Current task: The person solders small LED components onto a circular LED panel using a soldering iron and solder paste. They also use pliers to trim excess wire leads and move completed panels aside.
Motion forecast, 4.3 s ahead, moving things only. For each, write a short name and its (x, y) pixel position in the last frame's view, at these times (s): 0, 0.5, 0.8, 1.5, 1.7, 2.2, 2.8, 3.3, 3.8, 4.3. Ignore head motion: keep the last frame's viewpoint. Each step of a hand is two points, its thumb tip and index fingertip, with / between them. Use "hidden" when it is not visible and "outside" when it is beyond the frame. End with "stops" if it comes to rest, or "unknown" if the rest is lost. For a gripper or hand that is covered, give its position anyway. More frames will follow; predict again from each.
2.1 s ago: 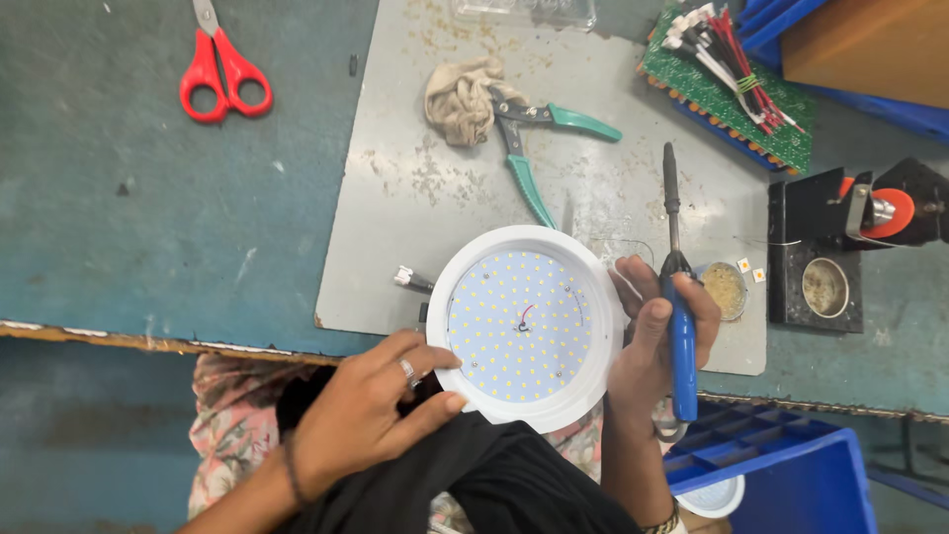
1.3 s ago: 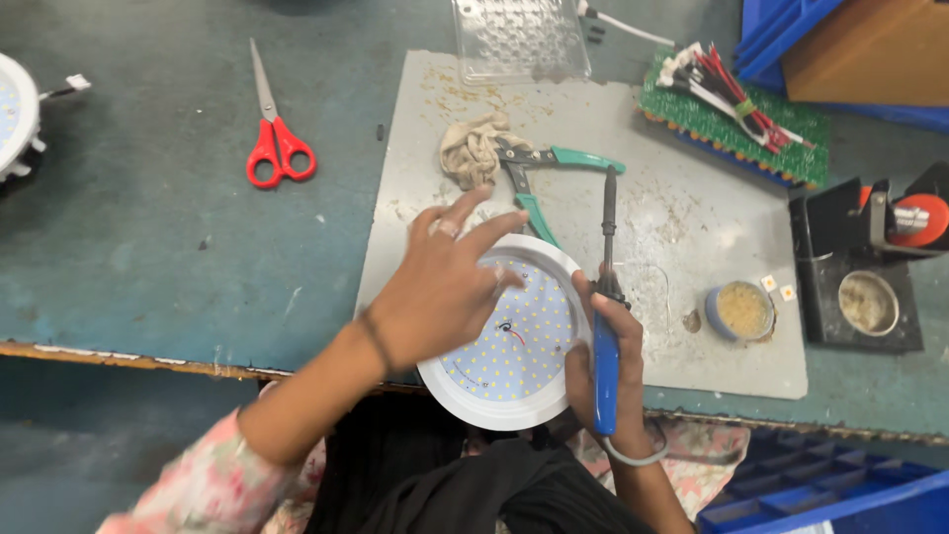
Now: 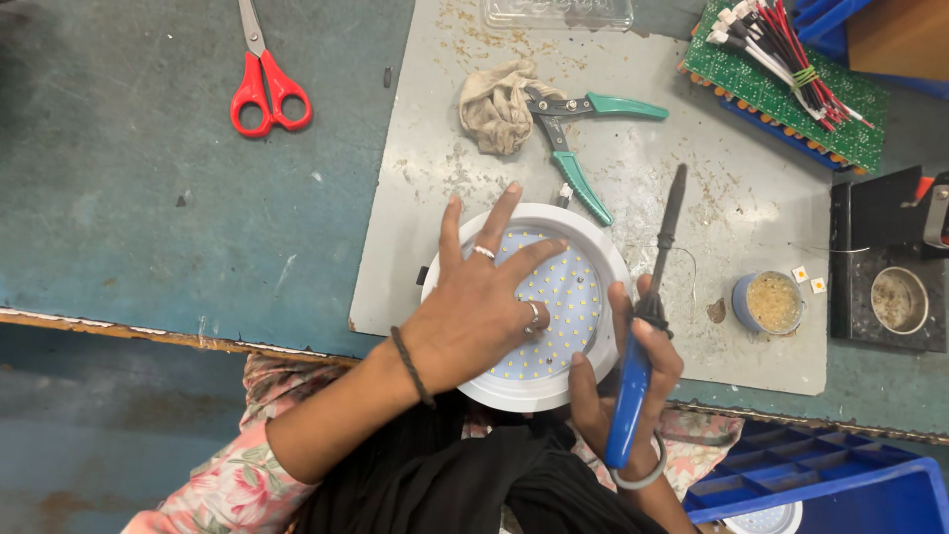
blue-handled soldering iron: (648, 314) (633, 327) (639, 322) (639, 336) (668, 344) (848, 304) (762, 306) (643, 299) stops
small blue tub of solder paste: (767, 303) (767, 303) (767, 303) (767, 303) (767, 303) (767, 303) (685, 341) (591, 345) stops
left hand: (538, 336)/(534, 329) (547, 325)/(538, 313) (521, 330)/(525, 317) (517, 322)/(505, 319) (508, 323)/(495, 318) (520, 321)/(518, 314) (509, 320)/(505, 317) stops
right hand: (578, 356)/(635, 326) (582, 361)/(623, 333) (587, 363)/(624, 330) (578, 370)/(626, 348) (584, 374)/(649, 349) (717, 307)/(831, 289) (627, 369)/(753, 319) (550, 365)/(609, 323) stops

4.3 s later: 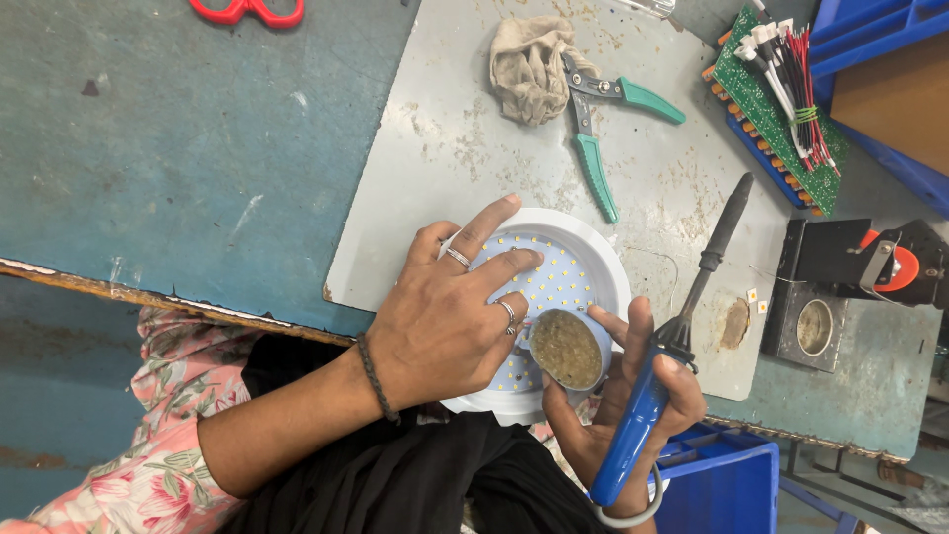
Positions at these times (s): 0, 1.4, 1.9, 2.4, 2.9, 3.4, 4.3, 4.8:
blue-handled soldering iron: (672, 340) (832, 378) (806, 400) (767, 455) (755, 438) (766, 436) (764, 423) (671, 428)
small blue tub of solder paste: (565, 349) (728, 342) stops
right hand: (545, 377)/(648, 362) (698, 357)/(807, 379) (770, 415)/(819, 413) (802, 477)/(794, 459) (782, 451)/(768, 439) (795, 457)/(786, 443) (808, 433)/(780, 418) (713, 442)/(691, 433)

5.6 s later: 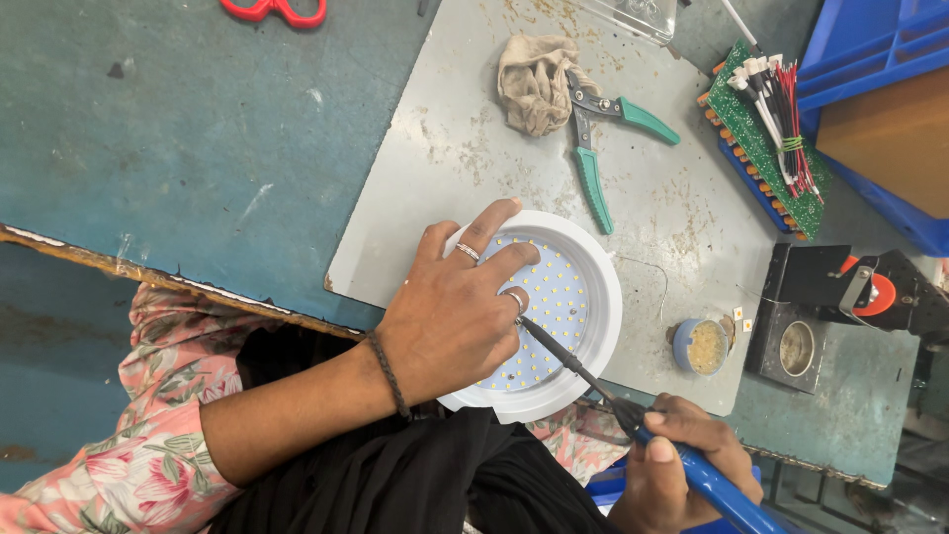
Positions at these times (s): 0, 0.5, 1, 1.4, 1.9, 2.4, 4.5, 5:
round white LED panel: (520, 314) (521, 316) (519, 316) (520, 316) (518, 316) (517, 316) outside outside
blue-handled soldering iron: (636, 423) (647, 427) (634, 421) (648, 423) (640, 413) (659, 421) hidden (620, 342)
left hand: (503, 323)/(501, 311) (503, 324)/(501, 312) (502, 325)/(500, 311) (501, 321)/(500, 312) (500, 322)/(500, 309) (498, 324)/(497, 313) outside outside
right hand: (663, 434)/(655, 423) (684, 429)/(669, 427) (664, 430)/(654, 422) (690, 427)/(665, 428) (677, 423)/(658, 419) (691, 410)/(688, 432) unknown

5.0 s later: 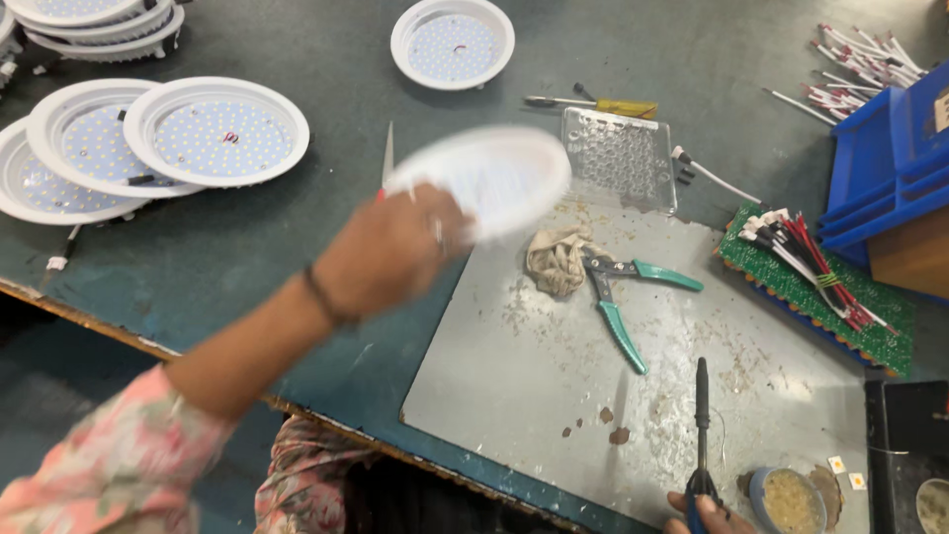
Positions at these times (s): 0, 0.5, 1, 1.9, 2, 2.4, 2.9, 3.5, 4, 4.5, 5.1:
blue-handled soldering iron: (701, 487) (718, 485) (719, 503) outside outside outside outside stops
round white LED panel: (477, 182) (517, 399) (528, 407) (527, 403) (532, 406) (560, 430) (565, 425) (572, 422) (572, 431) (573, 426) (567, 434)
green-handled cutting pliers: (620, 286) (620, 286) (620, 286) (620, 286) (620, 286) (620, 286) (620, 286) (620, 286) (620, 286) (608, 294) (661, 511)
left hand: (457, 245)/(462, 228) (521, 501)/(524, 483) (524, 403)/(534, 392) (534, 403)/(526, 398) (540, 408)/(533, 402) (578, 435)/(567, 429) (574, 437)/(559, 424) (572, 428)/(570, 419) (562, 416)/(576, 413) (575, 433)/(569, 428) (567, 442)/(563, 438)
right hand: (685, 506)/(712, 493) (704, 525)/(725, 510) outside/(718, 518) outside outside outside outside (844, 508)/(841, 476) (676, 359)/(689, 323) (612, 329)/(618, 254) outside/(655, 509)

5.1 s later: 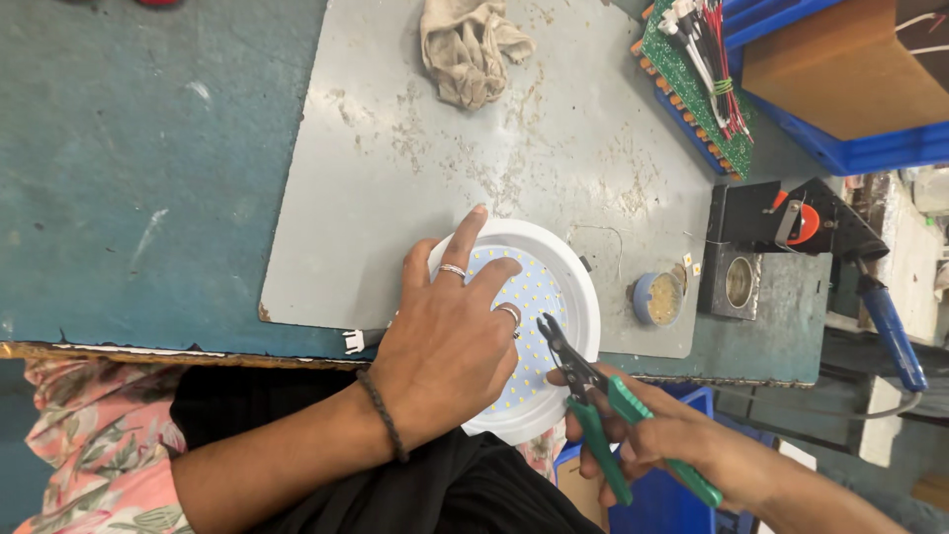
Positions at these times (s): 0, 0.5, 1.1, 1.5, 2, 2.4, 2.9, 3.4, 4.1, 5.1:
left hand: (506, 344)/(493, 331) (505, 346)/(489, 343) (505, 345)/(490, 339) (503, 339)/(494, 337) (511, 336)/(498, 324) (512, 335)/(503, 318) (507, 329)/(508, 314) (507, 330)/(503, 318) (509, 328)/(508, 322) (513, 333)/(504, 331)
right hand: (634, 445)/(575, 377) (618, 424)/(558, 384) (613, 443)/(554, 378) (602, 453)/(560, 379) (596, 446)/(561, 374) (583, 448)/(551, 381) (584, 454)/(562, 377) (576, 448)/(558, 373) (591, 450)/(548, 383) (607, 457)/(559, 379)

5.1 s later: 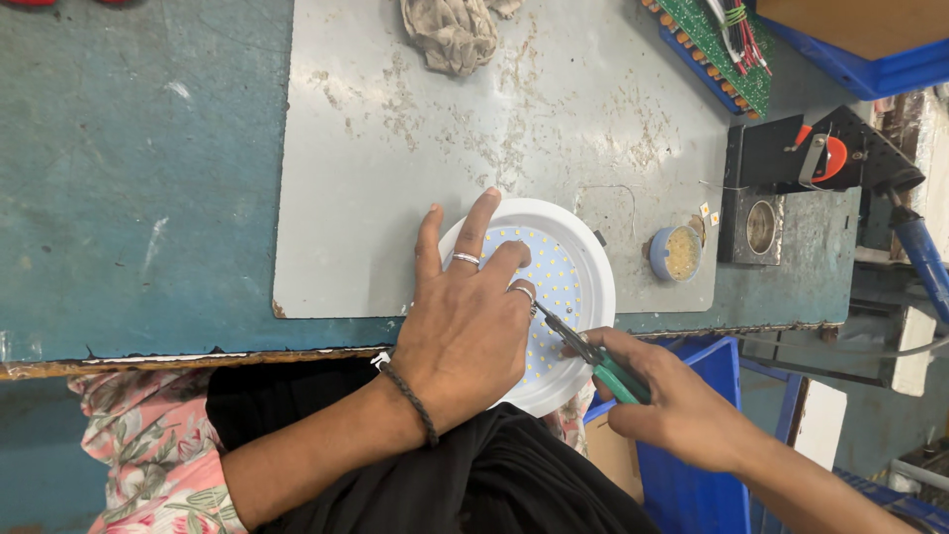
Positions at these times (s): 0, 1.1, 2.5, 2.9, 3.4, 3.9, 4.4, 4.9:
round white LED panel: (513, 307) (514, 321) (515, 305) (510, 315) (503, 303) (500, 322) (508, 310) (504, 312)
green-handled cutting pliers: (596, 360) (662, 324) (621, 394) (610, 383) (587, 361) (648, 299) (655, 358) (675, 341)
left hand: (518, 310)/(509, 308) (508, 325)/(510, 314) (509, 295)/(513, 267) (514, 313)/(499, 299) (510, 314)/(494, 297) (507, 321)/(498, 301) (513, 314)/(502, 296) (511, 308)/(507, 285)
right hand: (623, 425)/(570, 350) (670, 394)/(640, 313) (623, 447)/(581, 361) (628, 418)/(575, 360) (601, 383)/(554, 353) (649, 329)/(616, 311) (680, 379)/(605, 342) (664, 313)/(637, 336)

